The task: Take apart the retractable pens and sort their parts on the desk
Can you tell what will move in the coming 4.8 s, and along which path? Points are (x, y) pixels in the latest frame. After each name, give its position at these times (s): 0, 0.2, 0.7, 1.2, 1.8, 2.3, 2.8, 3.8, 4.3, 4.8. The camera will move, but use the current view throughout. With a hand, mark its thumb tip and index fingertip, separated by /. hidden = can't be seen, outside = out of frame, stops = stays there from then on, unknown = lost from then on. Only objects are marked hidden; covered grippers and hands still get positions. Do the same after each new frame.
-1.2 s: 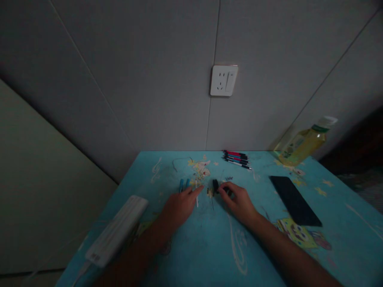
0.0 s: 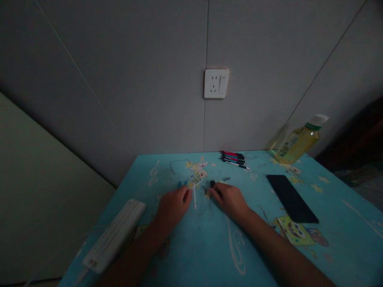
black pen grip: hidden hidden (216, 198) (216, 197) hidden hidden (207, 184) stops
black pen grip: (214, 183) (214, 183) (214, 183) (214, 183) (214, 183) (214, 183) hidden hidden hidden (225, 186)
white ink refill: (195, 184) (196, 185) (195, 182) (198, 181) (198, 178) (197, 181) (198, 182) (213, 192) (198, 190) (196, 188)
left hand: (190, 192)/(187, 196) (190, 193)/(186, 199) (188, 195)/(194, 193) (194, 198)/(199, 188) (191, 196)/(198, 188) (190, 196)/(198, 187) (191, 198)/(199, 190) (203, 213)/(213, 206) (200, 210)/(201, 211) (200, 208)/(201, 208)
right hand: (211, 190)/(215, 194) (208, 191)/(213, 194) (211, 197)/(214, 198) (212, 196)/(213, 196) (209, 193)/(208, 192) (210, 194)/(208, 192) (213, 195)/(210, 194) (215, 185)/(214, 193) (219, 185)/(212, 185) (220, 185)/(221, 175)

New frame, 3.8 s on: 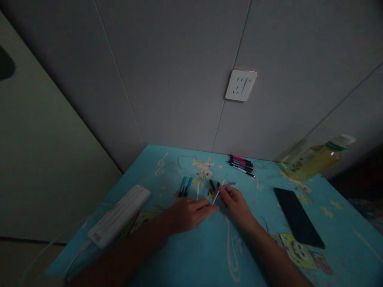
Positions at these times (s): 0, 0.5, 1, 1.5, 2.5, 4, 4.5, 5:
black pen grip: hidden hidden (231, 190) (224, 193) (220, 191) (219, 185) stops
white ink refill: (218, 194) (203, 189) (200, 198) stops
left hand: (205, 212)/(216, 207) (203, 209)/(202, 209) (203, 207)/(203, 207) (197, 199)/(207, 193) (211, 197)/(214, 190) (211, 196)/(212, 195) (215, 197)/(226, 193) (203, 187)/(208, 181)
right hand: (222, 187)/(219, 195) (225, 188)/(218, 187) (225, 188)/(227, 179) (225, 198)/(222, 186) (225, 193)/(220, 187) (219, 193)/(215, 187) (213, 200)/(209, 195) (205, 202)/(202, 193)

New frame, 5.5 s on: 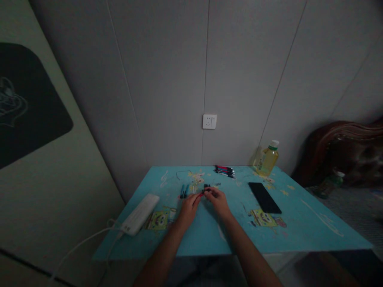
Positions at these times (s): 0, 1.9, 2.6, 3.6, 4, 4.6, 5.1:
red pen barrel: (200, 194) hidden (183, 191) hidden hidden (183, 191) (183, 191)
right hand: (206, 193)/(205, 190) (191, 216)/(190, 215) (200, 201)/(195, 198) (203, 175)/(202, 176) (203, 176)/(202, 177) (217, 185)/(216, 183) (226, 179)/(226, 175)

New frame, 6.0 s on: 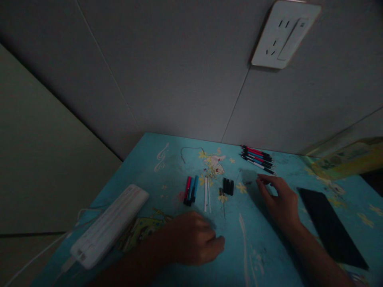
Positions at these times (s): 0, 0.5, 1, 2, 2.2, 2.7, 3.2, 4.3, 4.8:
white retractable pen: (258, 165) (258, 165) (258, 165) (258, 162) (234, 182) (220, 209) (220, 215) (228, 210) (219, 219)
left hand: (216, 243)/(209, 246) (217, 241)/(210, 245) (212, 232)/(208, 236) (213, 227)/(218, 225) (212, 215)/(224, 207) (214, 213)/(219, 208) (214, 214)/(215, 215) (203, 213)/(226, 208) (214, 224)/(214, 219)
right hand: (259, 184)/(259, 177) (247, 171)/(246, 165) (207, 163)/(204, 162) (275, 173)/(273, 170) (259, 190)/(254, 187) (238, 209)/(238, 223) (240, 223)/(237, 217) (241, 211)/(234, 205) (236, 221)/(228, 217)

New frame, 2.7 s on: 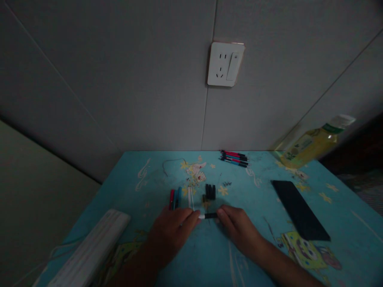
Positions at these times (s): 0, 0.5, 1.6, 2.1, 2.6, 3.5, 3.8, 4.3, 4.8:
white retractable pen: (203, 216) (204, 222) (211, 215) (203, 227) (202, 225) (201, 221) (202, 222) (199, 215) (201, 218)
left hand: (196, 221)/(200, 215) (197, 222)/(199, 223) (188, 223)/(208, 214) (199, 233)/(199, 227) (198, 230)/(196, 236) (198, 225)/(199, 226) stops
right hand: (218, 212)/(220, 226) (220, 225)/(217, 220) (220, 214)/(214, 209) (216, 224)/(209, 222) (213, 228)/(213, 228) (221, 222)/(213, 217) (218, 219)/(214, 221) (232, 203)/(224, 198) (236, 185)/(240, 188)

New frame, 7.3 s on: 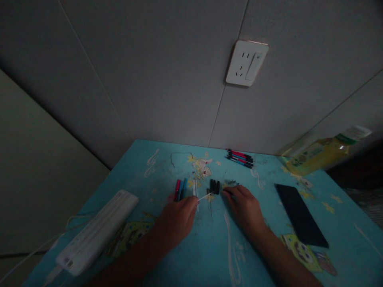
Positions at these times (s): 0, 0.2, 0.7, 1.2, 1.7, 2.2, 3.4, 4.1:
black pen grip: (229, 192) (223, 192) (227, 195) (222, 188) (222, 185) stops
white ink refill: (204, 197) (204, 197) (203, 199) (204, 199) (206, 202) (193, 187) (218, 196) (194, 189)
left hand: (196, 206)/(199, 206) (195, 206)/(198, 207) (195, 207)/(197, 208) (195, 207)/(196, 210) (196, 208)/(198, 210) (187, 197)/(187, 191) (202, 217)/(210, 212) (198, 216)/(200, 207)
right hand: (227, 195)/(225, 191) (225, 196)/(222, 188) (228, 200)/(226, 187) (225, 195)/(223, 187) (221, 202)/(215, 192) (217, 200)/(211, 193) (218, 196)/(215, 188) (207, 207)/(201, 199)

